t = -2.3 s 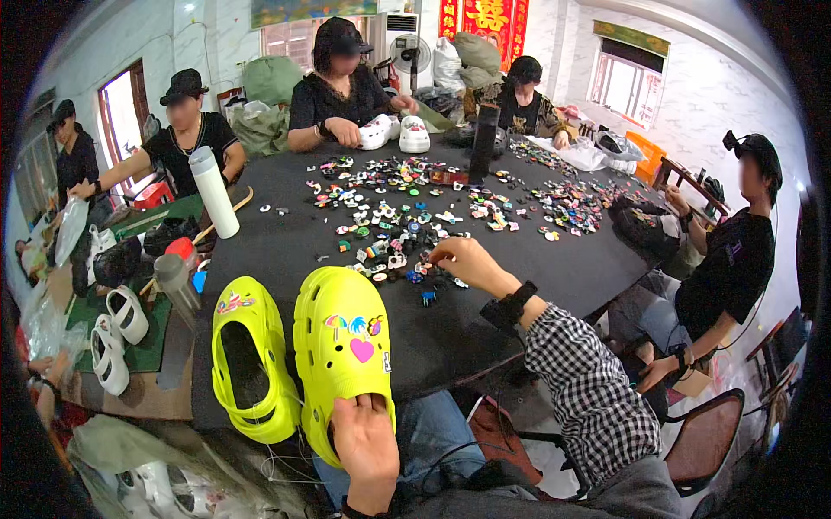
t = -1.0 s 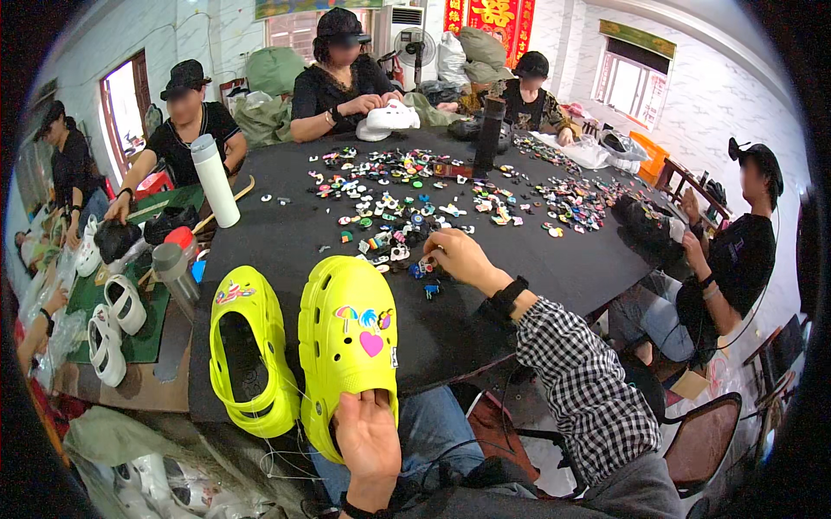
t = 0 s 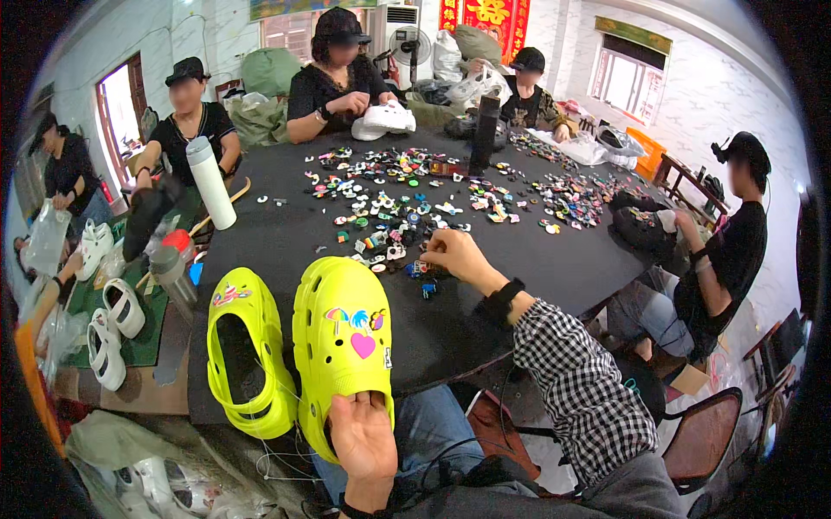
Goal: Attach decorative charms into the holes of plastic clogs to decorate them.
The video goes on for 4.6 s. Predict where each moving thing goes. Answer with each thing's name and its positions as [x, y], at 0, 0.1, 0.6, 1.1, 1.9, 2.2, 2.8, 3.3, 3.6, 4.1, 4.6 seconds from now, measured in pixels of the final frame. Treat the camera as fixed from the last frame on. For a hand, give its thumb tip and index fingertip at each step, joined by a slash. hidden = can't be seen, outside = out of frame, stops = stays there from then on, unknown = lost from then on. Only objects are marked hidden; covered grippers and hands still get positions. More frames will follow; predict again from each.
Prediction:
right hand: [424, 257]/[433, 251] [424, 255]/[433, 251] [427, 251]/[428, 249] [433, 276]/[430, 266] [429, 261]/[432, 262] [438, 265]/[436, 259] [440, 262]/[438, 257] [445, 250]/[439, 248] [461, 229]/[450, 224] [469, 229]/[460, 223] [461, 244]/[451, 241]

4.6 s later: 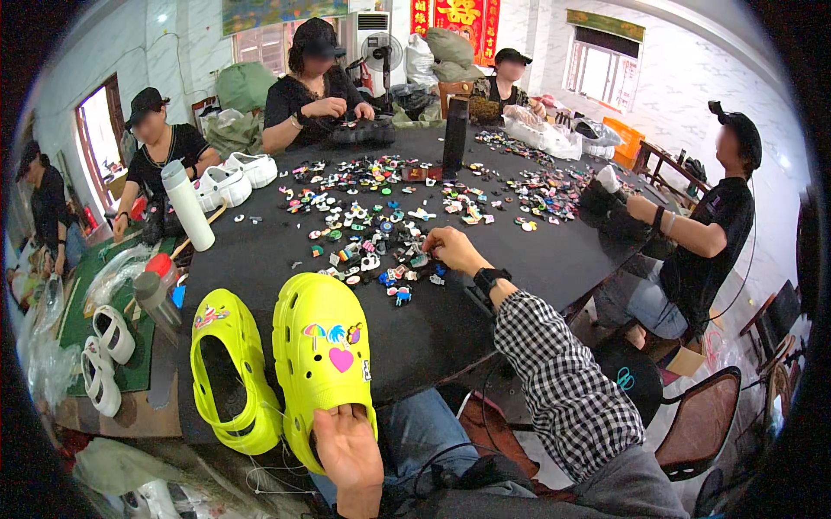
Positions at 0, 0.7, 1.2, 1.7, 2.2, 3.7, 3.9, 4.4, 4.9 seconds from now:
left hand: [306, 418]/[318, 383] [306, 418]/[319, 382] [307, 420]/[316, 383] [307, 419]/[317, 385] [302, 411]/[323, 400] [315, 421]/[326, 395] [314, 425]/[324, 397] [318, 423]/[322, 390] [311, 424]/[320, 388]
right hand: [436, 249]/[425, 246] [425, 249]/[428, 246] [428, 246]/[429, 247] [438, 240]/[431, 238] [421, 248]/[413, 240] [457, 234]/[446, 231] [441, 243]/[436, 242] [441, 245]/[440, 237] [450, 242]/[443, 234]

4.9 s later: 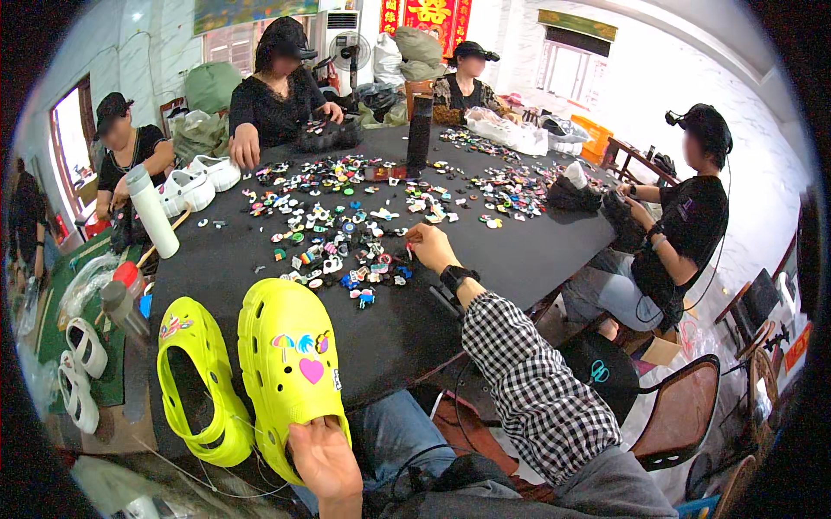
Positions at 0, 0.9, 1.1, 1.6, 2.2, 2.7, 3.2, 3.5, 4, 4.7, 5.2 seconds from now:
lime green clog with heart, umbrella and palm charms: [288, 370] [290, 370] [290, 370] [290, 369] [290, 371] [287, 375] [292, 373] [304, 379] [326, 374] [329, 379] [344, 392]
small pink and white charm: hidden hidden hidden hidden hidden [399, 242] [411, 333] [427, 361] [408, 386] [405, 409] [428, 410]
left hand: [282, 433]/[287, 395] [283, 433]/[290, 396] [283, 433]/[291, 396] [281, 432]/[290, 396] [298, 426]/[290, 391] [283, 432]/[287, 394] [303, 426]/[302, 396] [339, 414]/[342, 394] [380, 410]/[385, 392] [343, 427]/[334, 402] [377, 435]/[375, 413]
right hand: [414, 241]/[407, 234] [392, 262]/[395, 243] [394, 245]/[398, 241] [412, 255]/[415, 249] [409, 234]/[410, 232] [399, 241]/[395, 238] [416, 332]/[406, 327] [424, 364]/[418, 358] [418, 385]/[418, 381] [411, 410]/[405, 405] [428, 410]/[428, 397]

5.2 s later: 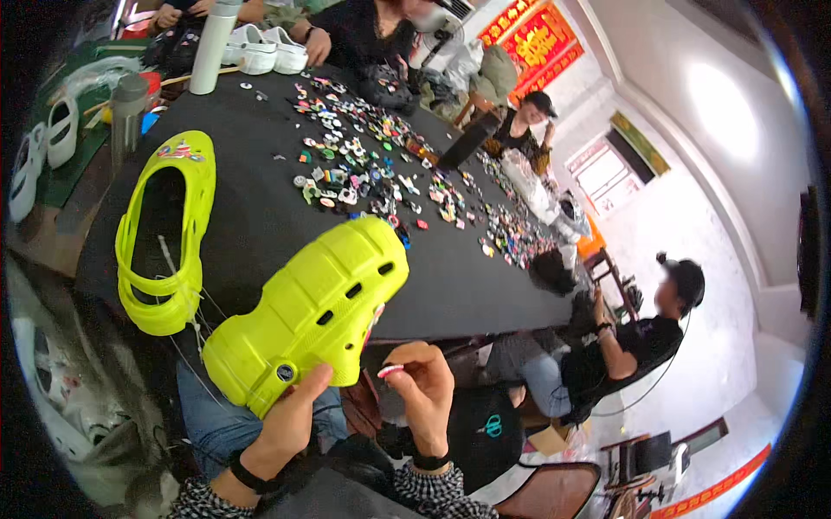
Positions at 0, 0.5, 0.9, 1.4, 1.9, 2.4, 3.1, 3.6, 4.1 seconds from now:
lime green clog with heart, umbrella and palm charms: [312, 315] [316, 326] [314, 334] [313, 338] [318, 344] [313, 349] stops
small pink and white charm: [390, 371] [365, 369] [354, 382] [346, 392] [347, 397] [341, 396] hidden hidden [333, 398]
left hand: [324, 373]/[330, 351] [332, 380]/[341, 364] [327, 388]/[332, 370] [331, 393]/[332, 376] [330, 399]/[329, 377] [333, 405]/[325, 372] [324, 404]/[316, 376] [319, 400]/[316, 376] [319, 407]/[319, 385]
right hand: [389, 371]/[396, 359] [360, 371]/[375, 362] [357, 385]/[370, 379] [352, 397]/[360, 388] [357, 398]/[391, 347] [342, 400]/[419, 330] [337, 393]/[421, 336] [333, 392]/[417, 335] [334, 398]/[414, 329]

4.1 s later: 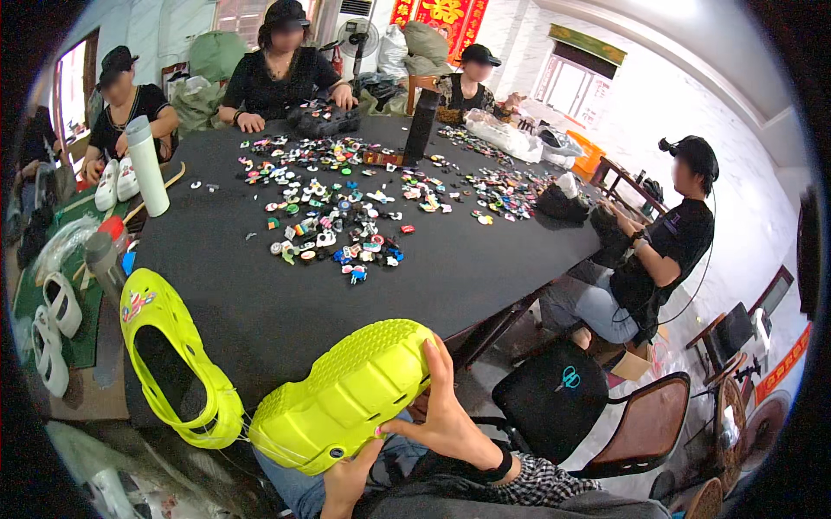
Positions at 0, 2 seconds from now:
lime green clog with heart, umbrella and palm charms: [344, 394] [331, 347]
small pink and white charm: [379, 432] [314, 336]
left hand: [378, 441]/[371, 422] outside/[254, 500]
right hand: [383, 430]/[426, 341] [364, 373]/[361, 309]

